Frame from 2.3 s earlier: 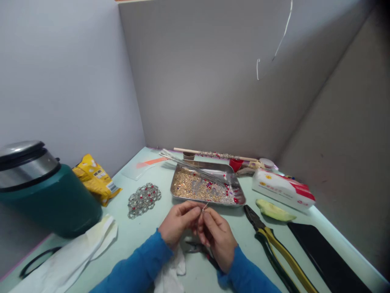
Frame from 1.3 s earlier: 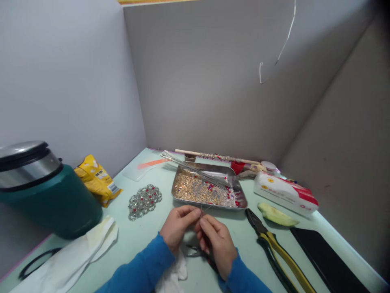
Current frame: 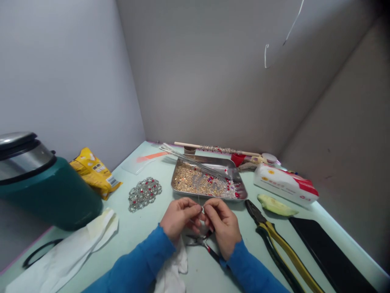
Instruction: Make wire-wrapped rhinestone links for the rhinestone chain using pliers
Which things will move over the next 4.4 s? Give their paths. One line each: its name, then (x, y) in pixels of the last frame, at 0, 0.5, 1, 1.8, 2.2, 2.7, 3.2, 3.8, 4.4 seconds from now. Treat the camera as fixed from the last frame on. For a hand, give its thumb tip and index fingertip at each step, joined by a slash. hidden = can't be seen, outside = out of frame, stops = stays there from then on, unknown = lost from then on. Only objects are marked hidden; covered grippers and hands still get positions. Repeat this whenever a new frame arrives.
thin silver wire link: (202, 208) (199, 205) (200, 208) (199, 207) (199, 208) (200, 208) (194, 205) (192, 212) (193, 214)
left hand: (205, 206)/(200, 211) (201, 199)/(202, 206) (203, 202)/(205, 208) (201, 201)/(198, 207) (199, 196)/(204, 204) (202, 200)/(203, 206) (197, 194)/(194, 200) (196, 197)/(192, 206) (197, 199)/(193, 209)
right hand: (205, 205)/(206, 208) (200, 209)/(201, 221) (200, 209)/(199, 224) (204, 208)/(201, 216) (201, 210)/(202, 220) (202, 210)/(202, 220) (201, 213)/(198, 222) (205, 182)/(208, 179) (202, 184)/(203, 181)

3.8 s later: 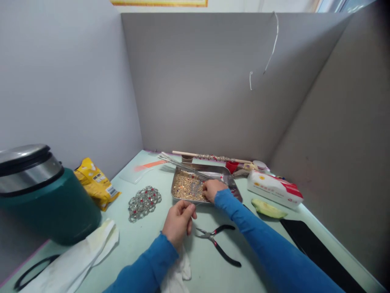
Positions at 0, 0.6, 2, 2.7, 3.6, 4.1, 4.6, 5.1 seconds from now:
thin silver wire link: (194, 218) (195, 220) (207, 219) (207, 219) (208, 213) (198, 203) stops
small rhinestone: hidden (200, 192) (213, 180) (216, 179) (211, 194) (199, 202) (199, 201) (196, 203)
left hand: (197, 203)/(193, 212) (198, 205)/(194, 215) (211, 217)/(206, 228) (212, 216)/(207, 227) (210, 213)/(208, 220) (198, 202)/(198, 207) (198, 202)/(199, 206) (200, 202)/(198, 209)
right hand: (204, 189)/(205, 187) (201, 191)/(201, 188) (217, 178)/(213, 180) (218, 180)/(215, 180) (211, 192)/(211, 198) (202, 204)/(199, 203) (201, 200)/(201, 204) (198, 200)/(199, 206)

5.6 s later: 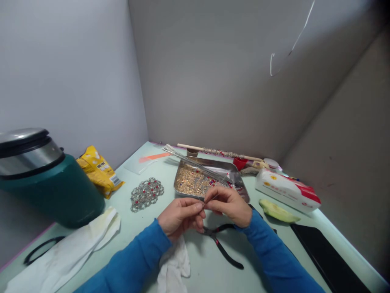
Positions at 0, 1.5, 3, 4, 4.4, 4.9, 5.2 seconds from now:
thin silver wire link: (204, 204) (205, 210) (196, 197) (192, 196) (194, 196) (194, 194) (196, 198)
small rhinestone: (204, 203) hidden hidden hidden (194, 196) stops
left hand: (204, 205)/(206, 212) (208, 212)/(206, 217) (201, 197)/(199, 202) (195, 192)/(195, 195) (193, 191)/(196, 197) (196, 194)/(195, 197) (197, 198)/(196, 202)
right hand: (205, 204)/(206, 202) (205, 199)/(203, 203) (199, 194)/(198, 197) (191, 199)/(192, 203) (194, 198)/(192, 204) (195, 194)/(196, 196) (199, 194)/(199, 198)

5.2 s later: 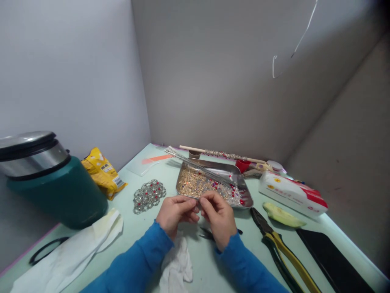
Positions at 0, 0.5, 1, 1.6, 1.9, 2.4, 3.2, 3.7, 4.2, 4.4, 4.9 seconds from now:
left hand: (200, 201)/(198, 205) (194, 192)/(198, 202) (196, 193)/(200, 201) (199, 201)/(201, 202) (196, 197)/(194, 196) (197, 195)/(197, 202) (199, 198)/(196, 202) (197, 198)/(196, 202) (198, 200)/(194, 206) (197, 196)/(196, 206) (196, 197)/(196, 205)
right hand: (201, 197)/(201, 201) (194, 202)/(193, 217) (194, 202)/(192, 215) (201, 203)/(197, 218) (198, 199)/(198, 199) (197, 200)/(198, 210) (198, 203)/(199, 207) (201, 200)/(200, 207) (193, 208)/(193, 224) stops

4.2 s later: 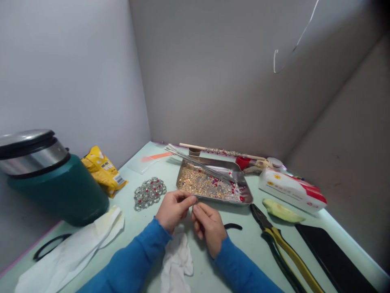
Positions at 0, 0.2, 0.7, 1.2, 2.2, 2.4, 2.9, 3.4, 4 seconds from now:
thin silver wire link: (196, 202) (195, 201) (196, 200) (196, 202) (204, 215) (202, 215) (195, 208) (197, 219) (226, 274)
small black-handled pliers: (231, 226) (231, 226) (231, 226) (231, 226) (231, 226) (231, 226) (231, 226) (219, 234) (228, 240)
small rhinestone: (197, 198) (197, 199) (196, 200) (199, 205) (204, 215) (202, 215) (200, 218) (199, 222) hidden
left hand: (199, 197)/(195, 203) (197, 193)/(196, 202) (197, 194)/(196, 201) (202, 200)/(198, 205) (209, 212)/(203, 216) (208, 211)/(202, 214) (198, 194)/(193, 218) (196, 195)/(194, 212) (226, 283)/(226, 281)
right hand: (194, 204)/(194, 220) (194, 204)/(194, 218) (195, 206)/(196, 218) (196, 207)/(197, 220) (206, 219)/(205, 224) (205, 219)/(203, 224) (206, 216)/(203, 220) (215, 239)/(218, 227) (229, 248)/(232, 234)

